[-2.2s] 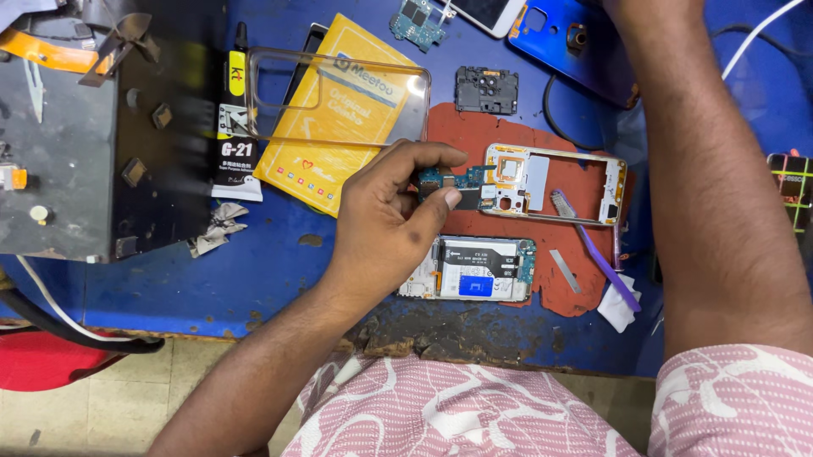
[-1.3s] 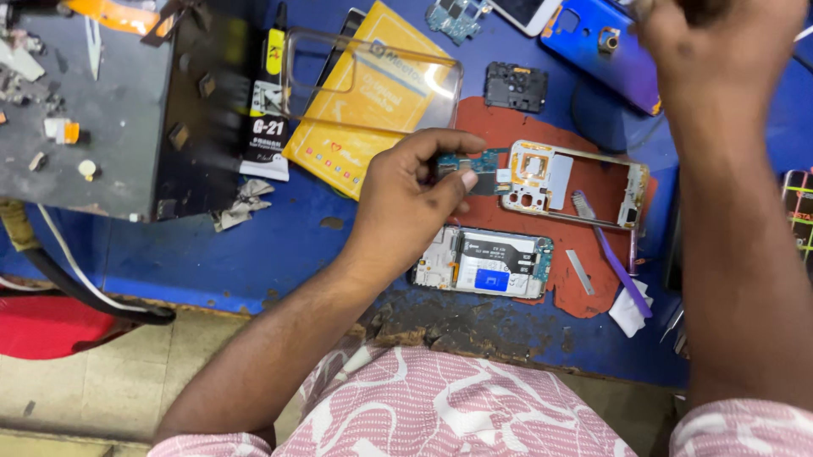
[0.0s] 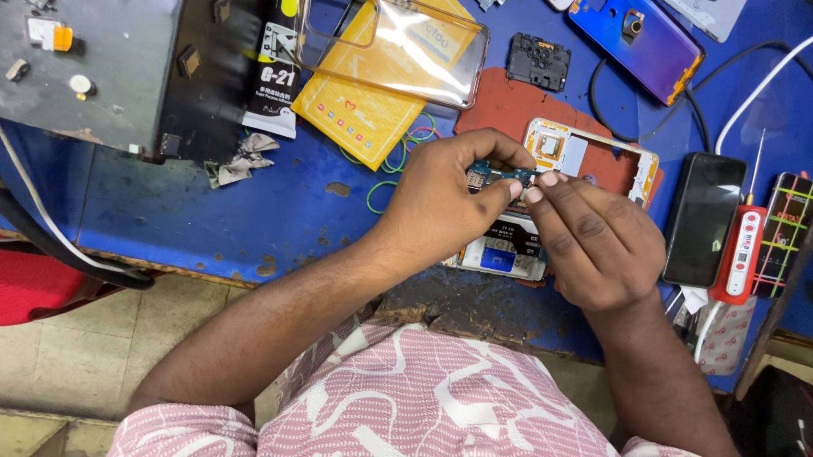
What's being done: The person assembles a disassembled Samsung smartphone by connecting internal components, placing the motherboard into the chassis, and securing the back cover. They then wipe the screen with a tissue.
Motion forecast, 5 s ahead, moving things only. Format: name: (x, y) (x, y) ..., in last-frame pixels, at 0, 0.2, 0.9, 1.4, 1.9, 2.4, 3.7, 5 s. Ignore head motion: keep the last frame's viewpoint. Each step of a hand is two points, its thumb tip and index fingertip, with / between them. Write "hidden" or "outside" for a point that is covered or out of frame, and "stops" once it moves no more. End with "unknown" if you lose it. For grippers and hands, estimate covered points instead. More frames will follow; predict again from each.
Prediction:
blue phone motherboard: (498, 180) (497, 181) (494, 184) (493, 185) (498, 186) (497, 187) (495, 188) (474, 287)
tiny black camera module: (531, 179) (530, 179) (527, 184) (525, 186) (525, 183) (529, 186) (524, 188) (462, 301)
left hand: (516, 188)/(524, 166) (517, 187)/(523, 169) (513, 187)/(518, 176) (513, 181)/(513, 174) (515, 182)/(513, 169) (508, 185)/(519, 170) (514, 188)/(510, 175) (436, 273)/(473, 277)
right hand: (542, 192)/(529, 183) (546, 196)/(531, 185) (533, 199)/(524, 190) (550, 189)/(560, 185) (534, 193)/(547, 184) (540, 191)/(552, 184) (531, 195)/(543, 193) (483, 317)/(498, 224)

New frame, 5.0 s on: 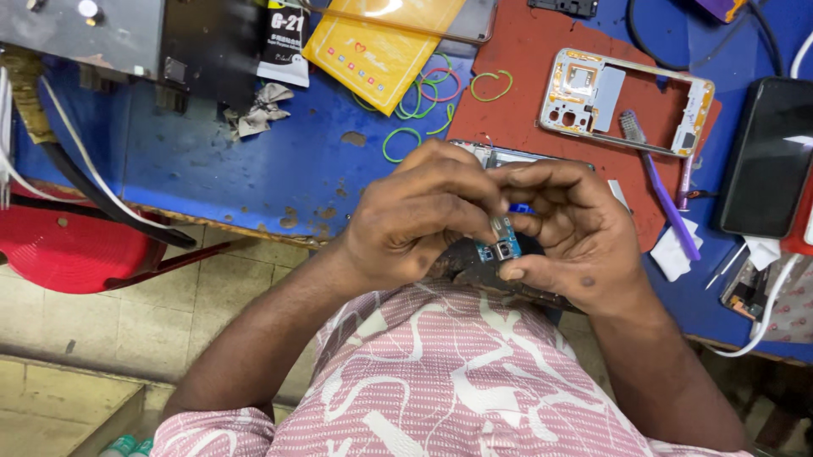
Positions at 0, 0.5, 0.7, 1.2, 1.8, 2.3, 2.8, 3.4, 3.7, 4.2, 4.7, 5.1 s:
blue phone motherboard: (498, 239) (481, 208) (479, 209) (417, 173) (443, 177) (458, 181) (462, 184) (461, 181) (467, 185) stops
tiny black camera module: (485, 253) (457, 235) (461, 240) (405, 205) hidden hidden hidden hidden hidden hidden hidden hidden
left hand: (458, 226)/(494, 224) (467, 266)/(486, 169) (454, 260)/(468, 162) (410, 216)/(393, 139) (436, 218)/(441, 127) (442, 218)/(453, 130) (444, 221)/(463, 136) (439, 211)/(462, 133) (449, 212)/(481, 168) (443, 216)/(476, 158) stops
right hand: (508, 270)/(523, 173) (488, 265)/(541, 183) (492, 267)/(541, 184) (546, 188)/(505, 164) (538, 200)/(509, 172) (549, 196)/(523, 179) (544, 191)/(522, 179) (547, 193)/(522, 176) (569, 173)/(574, 169) (519, 196)/(496, 173) (515, 195)/(496, 175) (521, 197)/(512, 163)

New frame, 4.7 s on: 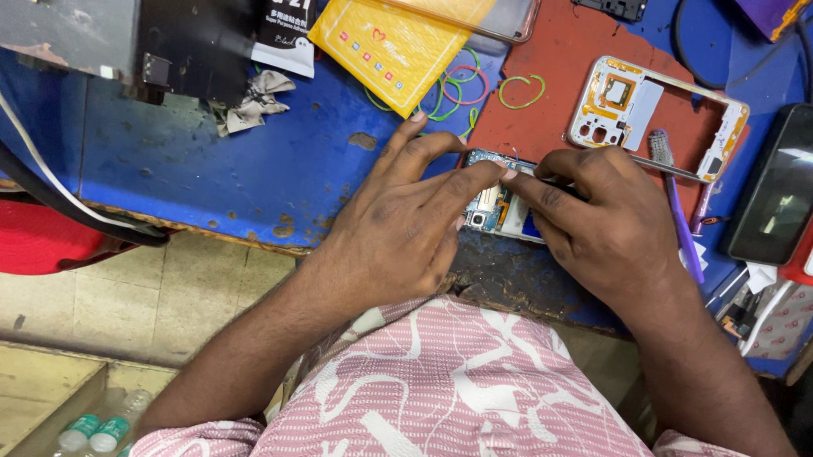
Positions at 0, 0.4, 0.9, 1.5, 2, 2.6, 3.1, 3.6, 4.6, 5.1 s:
right hand: (526, 199)/(510, 179) (532, 202)/(528, 166) (537, 204)/(527, 174) (554, 209)/(513, 178) (551, 208)/(511, 178) (547, 211)/(509, 178) (540, 216)/(508, 181) (532, 218)/(503, 190) (527, 236)/(495, 210) (532, 228)/(499, 205)

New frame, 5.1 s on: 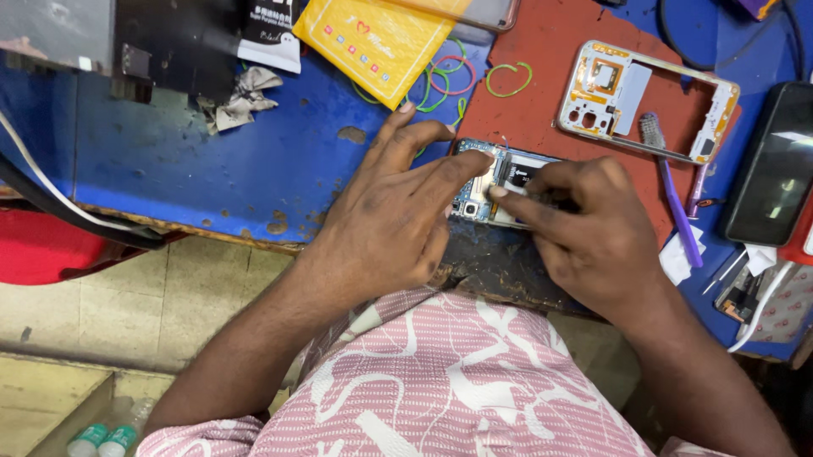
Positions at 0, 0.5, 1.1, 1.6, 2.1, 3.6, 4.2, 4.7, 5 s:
metal tweezers: (723, 267) (737, 270) (751, 273) (731, 257) (717, 317) (676, 119) (624, 148) (615, 145) (608, 144)
white tissue: (761, 258) (761, 258) (761, 258) (761, 258) (716, 264) (409, 7) stops
left hand: (435, 211)/(483, 155) (438, 219)/(484, 179) (435, 224)/(457, 195) (434, 212)/(456, 186) (436, 214)/(463, 186) (449, 145)/(466, 105) (451, 204)/(462, 177) stops
right hand: (532, 216)/(497, 194) (539, 164)/(524, 138) (719, 268)/(725, 265) (691, 259)/(722, 262) (703, 361)/(733, 322) (586, 153)/(609, 136) (560, 172)/(591, 158) (556, 173)/(595, 158) (550, 172)/(587, 158)

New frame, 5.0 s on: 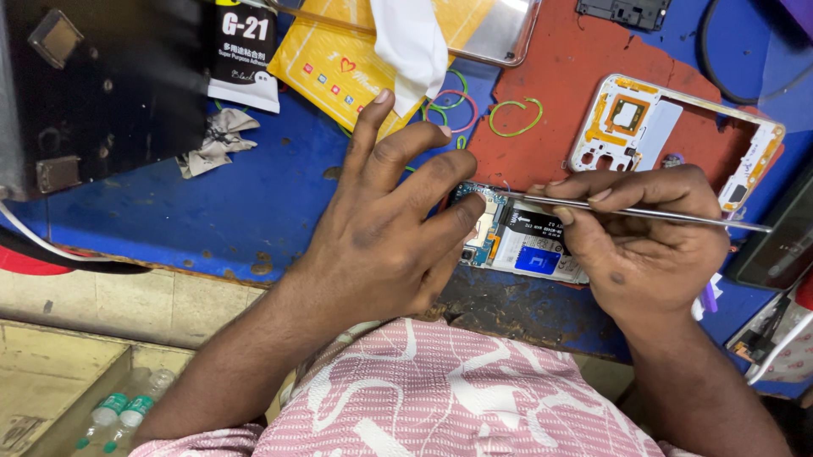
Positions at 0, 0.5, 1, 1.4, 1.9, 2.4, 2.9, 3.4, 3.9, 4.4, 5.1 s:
metal tweezers: (635, 211) (630, 221) (632, 222) (632, 222) (632, 221) (629, 224) stops
right hand: (569, 206)/(612, 195) (568, 214)/(601, 203) (563, 214)/(600, 204) (564, 214)/(603, 203) (567, 220)/(603, 206) (563, 220)/(602, 209) (565, 220)/(599, 207) (561, 221)/(595, 209) stops

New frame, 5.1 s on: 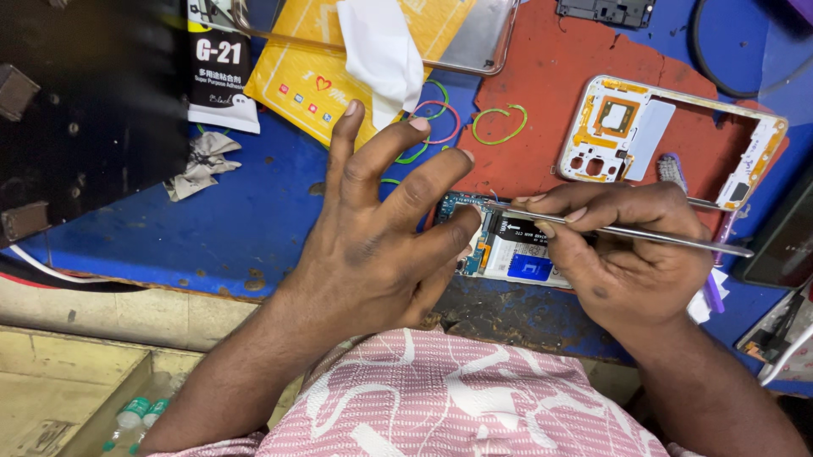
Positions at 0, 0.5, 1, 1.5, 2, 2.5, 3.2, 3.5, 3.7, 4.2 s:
metal tweezers: (621, 230) (621, 231) (622, 233) (618, 238) (638, 223) (636, 225) (630, 239) stops
right hand: (557, 228)/(588, 214) (552, 230)/(587, 213) (553, 230)/(588, 214) (544, 233)/(580, 218) (566, 216)/(616, 202) (566, 216)/(610, 203) (557, 231)/(591, 218) stops

